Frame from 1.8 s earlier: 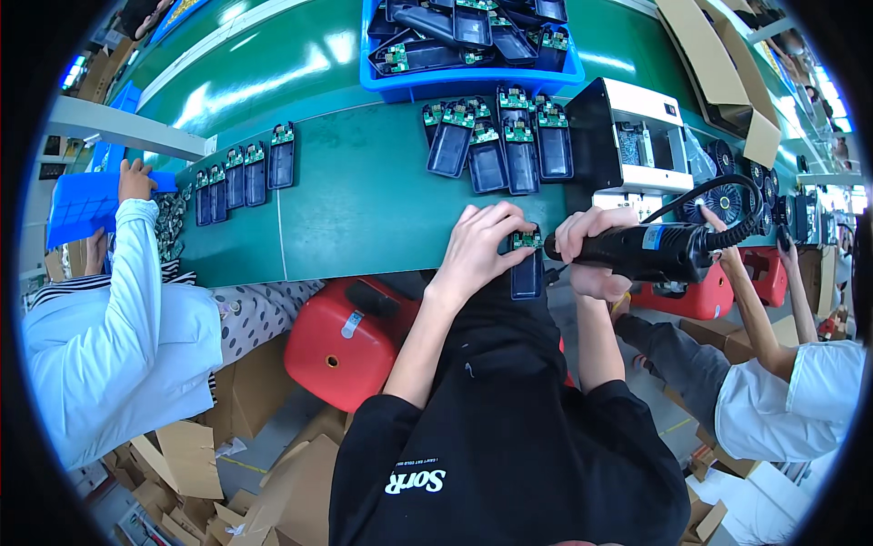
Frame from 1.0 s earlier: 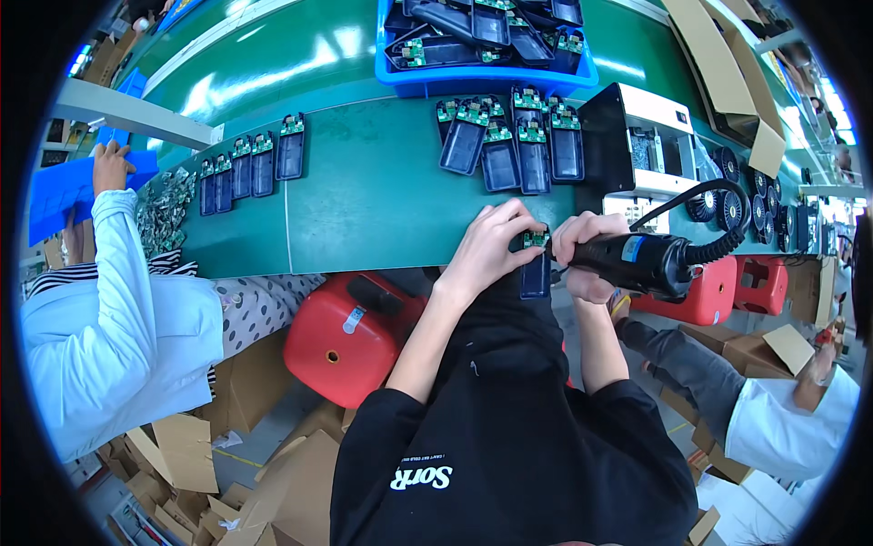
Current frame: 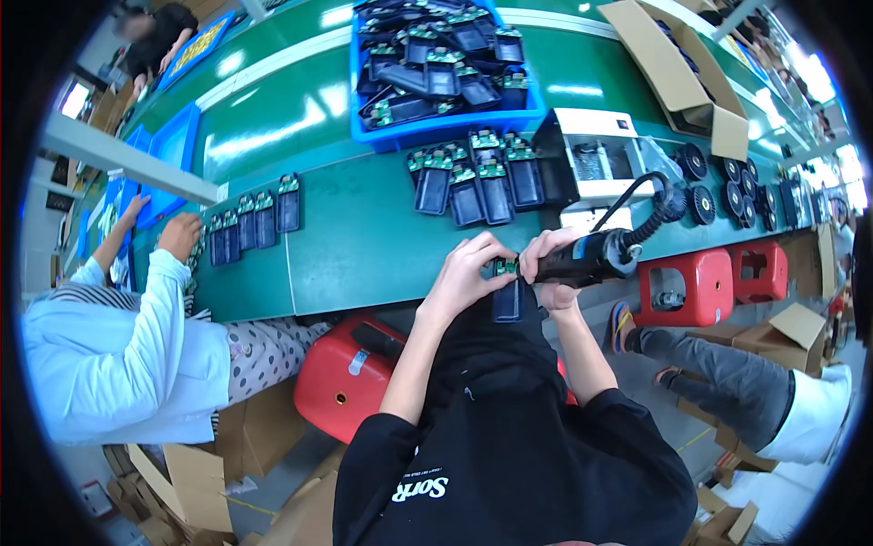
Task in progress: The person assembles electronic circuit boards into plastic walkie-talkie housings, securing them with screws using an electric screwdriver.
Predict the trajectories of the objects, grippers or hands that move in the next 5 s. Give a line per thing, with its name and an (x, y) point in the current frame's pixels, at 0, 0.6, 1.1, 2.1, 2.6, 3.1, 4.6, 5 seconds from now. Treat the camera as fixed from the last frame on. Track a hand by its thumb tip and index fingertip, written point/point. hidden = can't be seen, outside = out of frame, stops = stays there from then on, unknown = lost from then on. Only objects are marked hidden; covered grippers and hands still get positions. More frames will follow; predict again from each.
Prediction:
black electric screwdriver: (580, 259) (657, 183) (651, 203) stops
dark housing with circuit board: (506, 289) (505, 286) (451, 237) hidden hidden hidden hidden hidden
bunch of dark housings with circuit boards: (476, 179) (476, 179) (476, 179) (452, 178) (455, 186) (454, 183) (460, 177) (444, 192)
left hand: (510, 278)/(510, 258) (506, 272)/(504, 254) (449, 219)/(440, 198) (445, 172)/(383, 152) (438, 176)/(394, 148) (427, 186)/(383, 163) (442, 160)/(407, 155) (421, 189)/(418, 174)
right hand: (569, 299)/(547, 253) (658, 172)/(663, 171) (648, 211)/(670, 195) (472, 170)/(507, 143) (479, 194)/(501, 152) (480, 230)/(494, 185) (464, 177)/(489, 148) (451, 186)/(473, 154)

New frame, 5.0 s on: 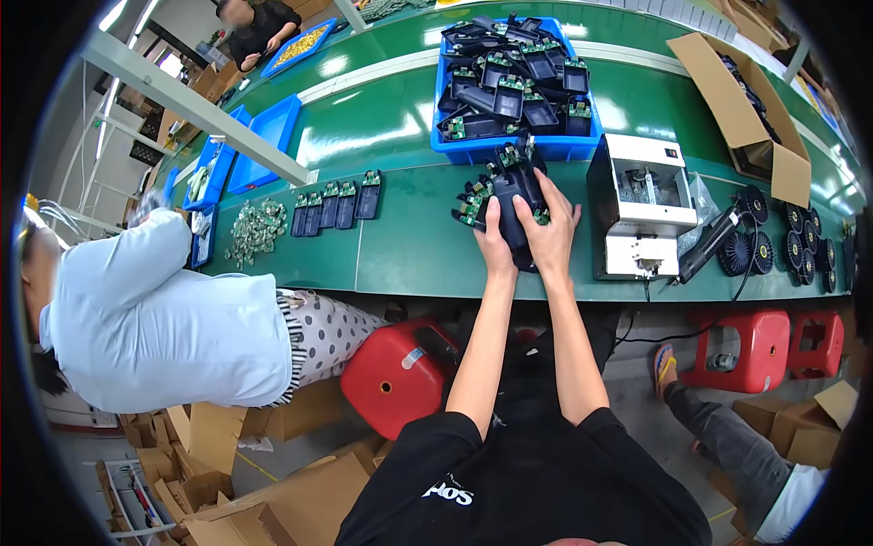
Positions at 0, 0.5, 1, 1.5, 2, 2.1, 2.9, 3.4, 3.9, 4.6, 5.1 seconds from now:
bunch of dark housings with circuit boards: (510, 207) (495, 189) outside (768, 92) (765, 117) (755, 97) hidden hidden hidden hidden hidden
dark housing with circuit board: hidden hidden hidden (526, 179) (526, 179) (526, 179) (536, 187) (705, 37) hidden hidden hidden
dark housing with circuit board: (368, 195) (368, 195) (368, 195) (368, 195) (368, 195) (368, 195) (368, 195) (368, 195) (368, 195) (374, 196) (388, 213)
left hand: (489, 201)/(490, 188) (465, 197)/(487, 172) outside (772, 77)/(764, 79) (781, 151)/(749, 118) (799, 122)/(779, 86) (542, 223)/(517, 186) (513, 236)/(505, 206) (512, 237)/(508, 217) (384, 208)/(374, 199) (388, 193)/(381, 176)
right hand: (516, 202)/(539, 175) (502, 193)/(529, 150) outside (786, 92)/(778, 90) (800, 119)/(791, 112) (781, 93)/(775, 86) (575, 220)/(545, 208) (707, 41)/(704, 27) (756, 78)/(755, 66) (762, 97)/(764, 96) (761, 93)/(759, 83)

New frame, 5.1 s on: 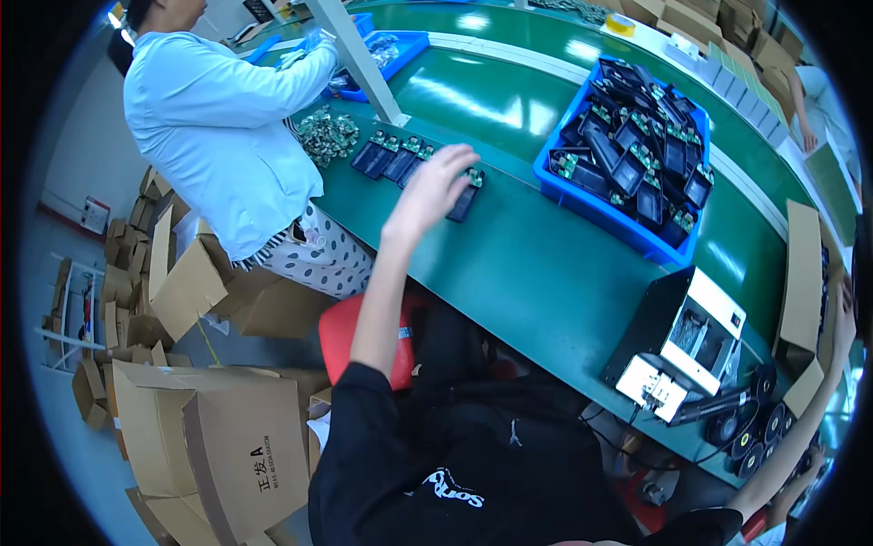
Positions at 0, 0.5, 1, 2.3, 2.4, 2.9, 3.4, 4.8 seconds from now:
black electric screwdriver: (712, 405) (712, 405) (710, 402) (683, 496) (684, 457) (617, 385) (675, 467) hidden
dark housing with circuit board: (464, 197) (471, 210) (529, 298) (556, 354) (555, 355) (543, 353) (523, 335) (564, 352)
left hand: (475, 179)/(478, 160) (477, 200)/(486, 184) (532, 283)/(538, 267) (564, 343)/(573, 326) (561, 345)/(571, 329) (548, 343)/(558, 328) (532, 329)/(541, 313) (585, 333)/(591, 309)
right hand: (837, 310)/(841, 299) (611, 463)/(618, 443) (717, 396)/(726, 413) outside/(713, 495) (680, 535)/(708, 463) (635, 487)/(666, 405) outside/(720, 494) unknown

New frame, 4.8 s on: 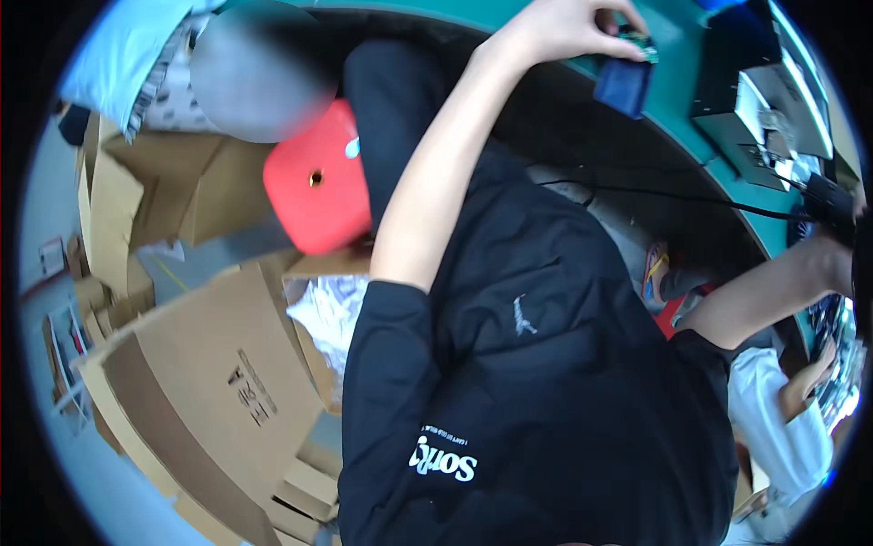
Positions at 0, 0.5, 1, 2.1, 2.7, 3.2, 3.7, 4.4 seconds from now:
black electric screwdriver: hidden hidden (740, 289) (780, 289) (832, 316) hidden hidden hidden
dark housing with circuit board: (625, 75) (622, 74) (624, 77) (624, 77) (624, 77) (624, 77) (624, 84) (647, 100)

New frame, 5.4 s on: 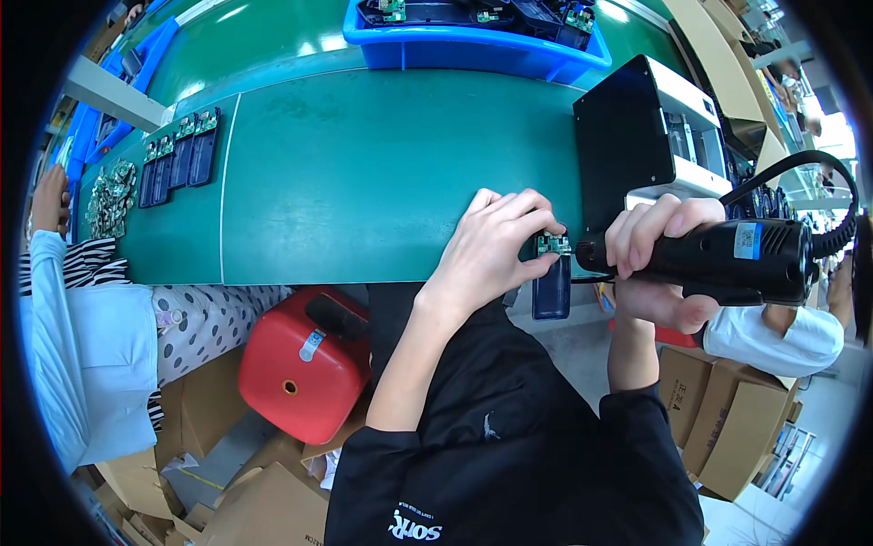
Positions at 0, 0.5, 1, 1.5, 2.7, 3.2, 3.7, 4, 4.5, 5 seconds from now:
black electric screwdriver: (696, 258) (693, 270) (689, 258) (708, 281) (778, 317) (781, 270) (773, 271) (755, 294) (698, 272) (681, 277)
dark housing with circuit board: (551, 273) (551, 275) (546, 278) (545, 255) (539, 131) stops
dark housing with circuit board: (203, 147) (203, 147) (203, 147) (203, 147) (278, 172) (510, 270) (528, 277) stops
left hand: (546, 258)/(553, 235) (551, 261)/(552, 235) (548, 260)/(557, 235) (549, 228)/(558, 199) (277, 158)/(272, 129) (503, 252)/(497, 225) (522, 265)/(518, 237) stops
right hand: (714, 354)/(674, 221) (703, 378)/(677, 235) (713, 353)/(666, 232) (727, 354)/(697, 253) (798, 383)/(789, 299) (805, 325)/(779, 238) (799, 327)/(771, 239) (779, 366)/(751, 258) (699, 388)/(662, 238) (666, 396)/(630, 244)

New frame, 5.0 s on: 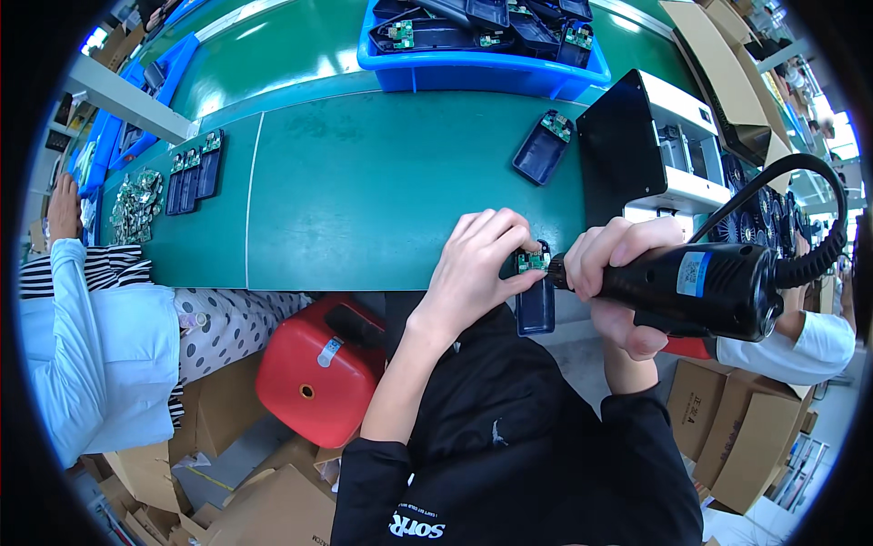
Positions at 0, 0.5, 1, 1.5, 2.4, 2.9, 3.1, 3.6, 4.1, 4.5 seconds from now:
black electric screwdriver: (668, 283) (662, 293) (656, 292) (698, 331) (672, 325) (736, 334) (780, 333) (783, 273) (769, 301) (716, 287)
dark housing with circuit board: (533, 287) (534, 287) (532, 285) (496, 252) (526, 144) stops
dark housing with circuit board: (210, 165) (210, 165) (210, 165) (210, 165) (202, 174) (287, 176) (354, 195) (501, 271) (541, 284) (542, 288)
left hand: (533, 275)/(526, 251) (532, 276)/(528, 250) (533, 273)/(529, 247) (495, 229)/(493, 201) (209, 160)/(209, 127) (277, 166)/(280, 137) (344, 182)/(349, 152) (487, 255)/(486, 228) (527, 269)/(529, 242) (532, 272)/(532, 249)
right hand: (655, 397)/(621, 253) (637, 395)/(609, 261) (628, 384)/(604, 262) (682, 391)/(672, 299) (675, 359)/(653, 303) (734, 386)/(714, 308) (786, 390)/(773, 299) (799, 314)/(767, 232) (786, 358)/(756, 263) (717, 388)/(681, 251)

